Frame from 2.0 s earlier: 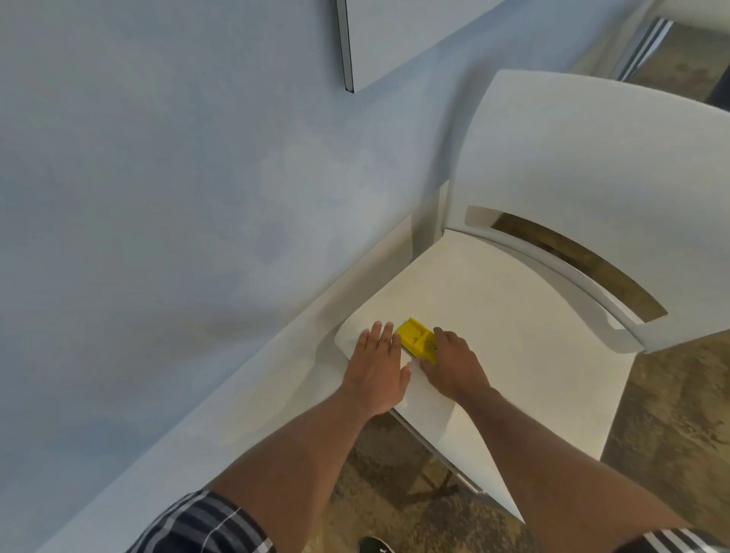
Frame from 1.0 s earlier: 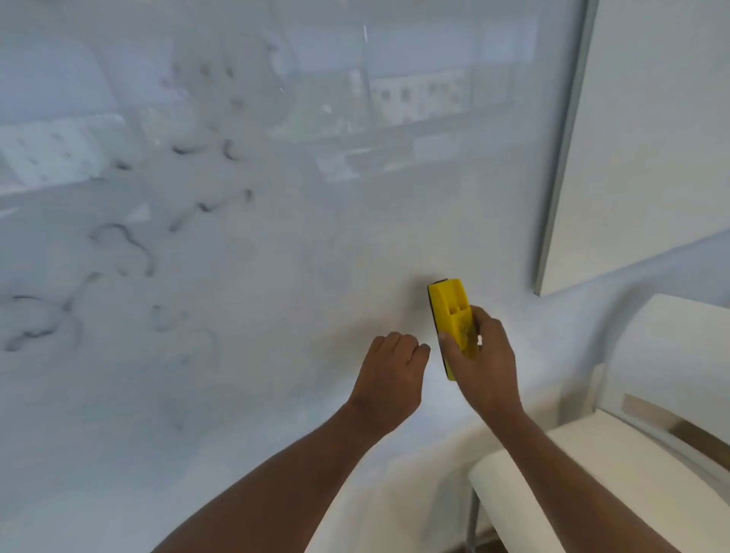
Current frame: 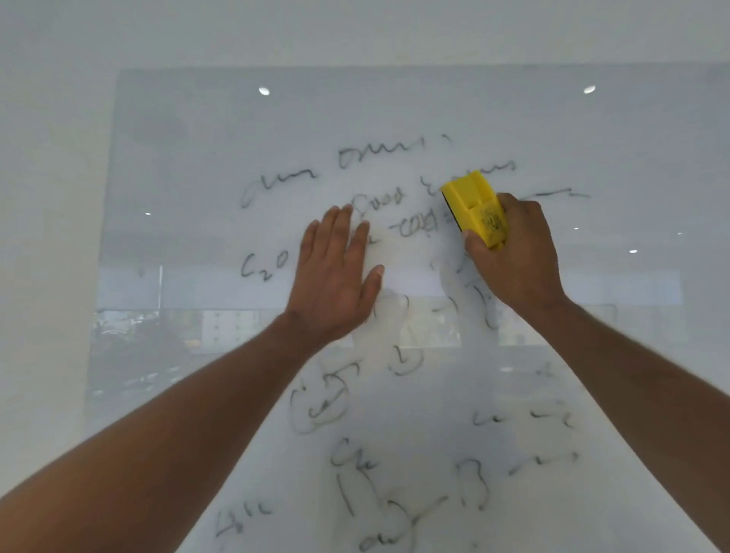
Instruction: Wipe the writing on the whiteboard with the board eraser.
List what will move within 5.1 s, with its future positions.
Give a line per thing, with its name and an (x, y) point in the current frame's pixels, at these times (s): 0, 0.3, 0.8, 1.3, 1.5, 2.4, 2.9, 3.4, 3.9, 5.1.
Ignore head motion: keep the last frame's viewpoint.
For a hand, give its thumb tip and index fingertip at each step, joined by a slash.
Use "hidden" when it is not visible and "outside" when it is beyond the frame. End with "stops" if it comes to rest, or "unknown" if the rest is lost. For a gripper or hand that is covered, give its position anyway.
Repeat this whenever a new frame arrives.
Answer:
yellow board eraser: (477, 212) (437, 159) (273, 194) (262, 204) (250, 218) (298, 311) (388, 227) (555, 171) (589, 154) (494, 139)
left hand: (368, 262)/(349, 223) (261, 238)/(238, 203) (196, 264)/(187, 232) (189, 269)/(184, 237) (187, 271)/(183, 239) (216, 269)/(214, 238) (260, 250)/(253, 219) (294, 235)/(281, 204) stops
right hand: (468, 231)/(493, 201) (431, 180)/(447, 142) (282, 227)/(269, 196) (279, 222)/(261, 195) (274, 233)/(251, 211) (325, 330)/(300, 309) (402, 253)/(389, 220) (526, 197)/(540, 165) (581, 171)/(599, 144) (488, 160)/(496, 126)

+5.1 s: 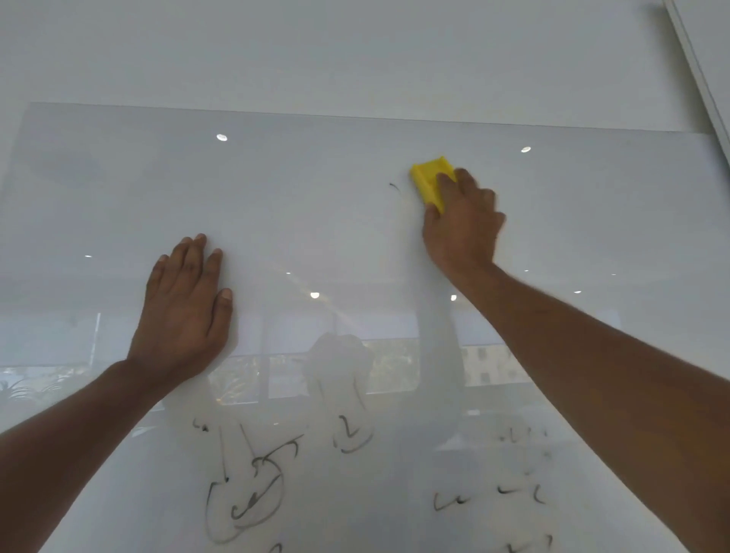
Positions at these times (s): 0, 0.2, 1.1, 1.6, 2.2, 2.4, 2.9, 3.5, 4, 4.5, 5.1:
yellow board eraser: (439, 188) (314, 271) (288, 301) (229, 431) (365, 380) (406, 341) (505, 310) (568, 344) (561, 452) outside outside
left hand: (222, 289)/(210, 252) (218, 294)/(209, 257) (140, 347)/(138, 305) (115, 362)/(121, 317) (169, 373)/(163, 325) (197, 368)/(188, 322) (248, 366)/(237, 321) (266, 367)/(248, 322) (384, 371)/(365, 324) (393, 374)/(375, 328) (318, 407)/(306, 356)
right hand: (435, 209)/(440, 176) (337, 294)/(311, 266) (296, 342)/(281, 308) (260, 444)/(225, 429) (383, 408)/(368, 382) (408, 372)/(406, 329) (511, 335)/(511, 300) (580, 365)/(573, 334) (582, 472)/(560, 454) outside outside

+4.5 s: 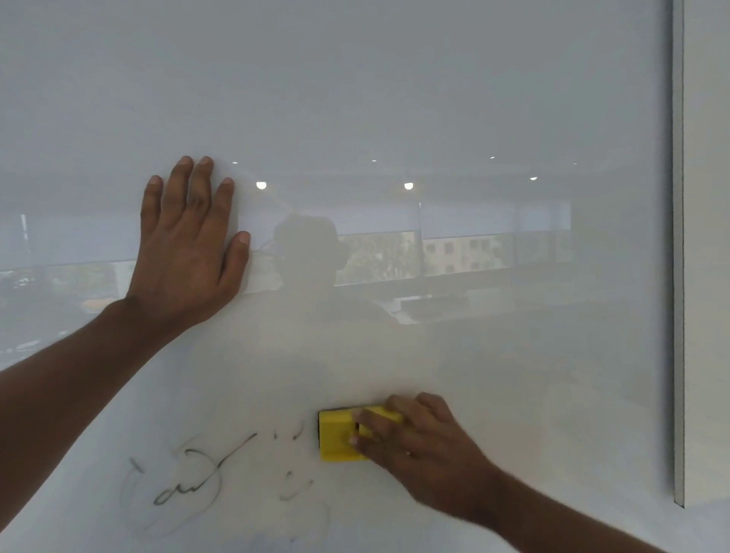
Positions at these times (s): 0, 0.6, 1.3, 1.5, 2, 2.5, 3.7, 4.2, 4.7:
yellow board eraser: (360, 432) (266, 485) (167, 469) (160, 364) (46, 394) (14, 389) (354, 352) outside outside
left hand: (235, 232)/(216, 181) (147, 268)/(128, 213) outside outside outside outside (94, 351)/(69, 296) (123, 367)/(99, 314) (133, 363)/(104, 314)
right hand: (384, 420)/(363, 406) (288, 476)/(263, 468) (189, 480)/(157, 475) (175, 394)/(157, 363) (57, 437)/(27, 410) (39, 422)/(6, 390) (357, 375)/(355, 341) outside outside

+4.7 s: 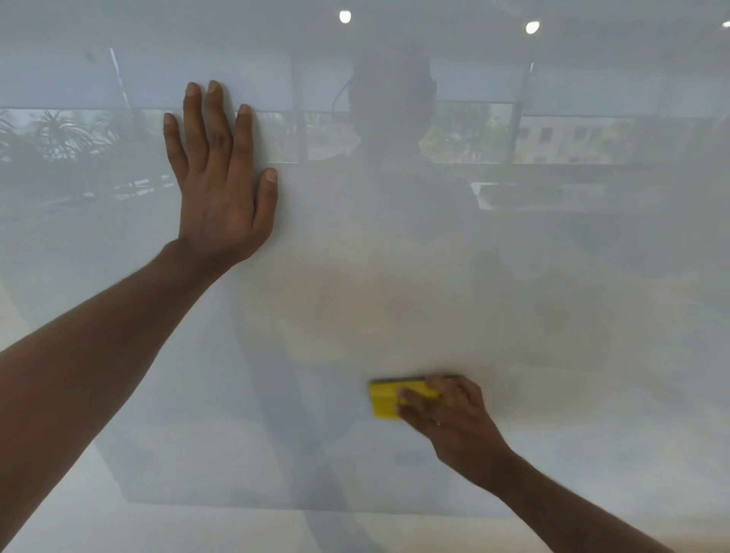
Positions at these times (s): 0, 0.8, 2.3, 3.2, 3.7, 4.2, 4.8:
yellow board eraser: (404, 398) (496, 385) outside outside outside (8, 16) (186, 90)
left hand: (260, 162)/(232, 103) (301, 171)/(279, 112) outside outside (2, 102)/outside (36, 81)/outside (160, 121)/(123, 61)
right hand: (427, 405)/(399, 396) (510, 395)/(491, 380) (558, 90)/(614, 47) (443, 67)/outside unknown

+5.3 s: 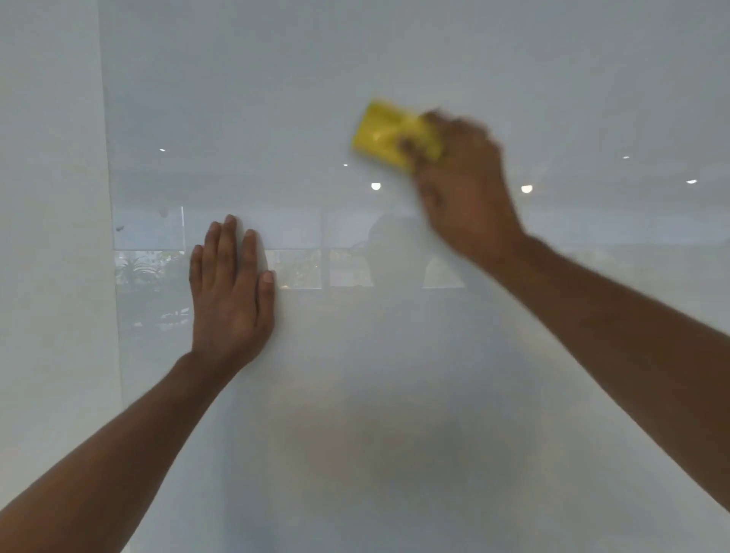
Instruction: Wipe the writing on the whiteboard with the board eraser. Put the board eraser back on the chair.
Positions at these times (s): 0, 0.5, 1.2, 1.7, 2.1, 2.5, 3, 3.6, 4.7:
yellow board eraser: (399, 139) (602, 213) (526, 520) (646, 451) (594, 552) outside outside outside outside
left hand: (261, 272)/(244, 231) (287, 275)/(259, 234) (390, 291)/(373, 246) (398, 317)/(380, 275) (401, 325)/(384, 282) (422, 338)/(404, 294) (634, 509)/(609, 446) outside outside
right hand: (411, 173)/(417, 149) (618, 241)/(608, 221) (564, 524)/(538, 506) (647, 497)/(663, 461) outside outside outside outside outside

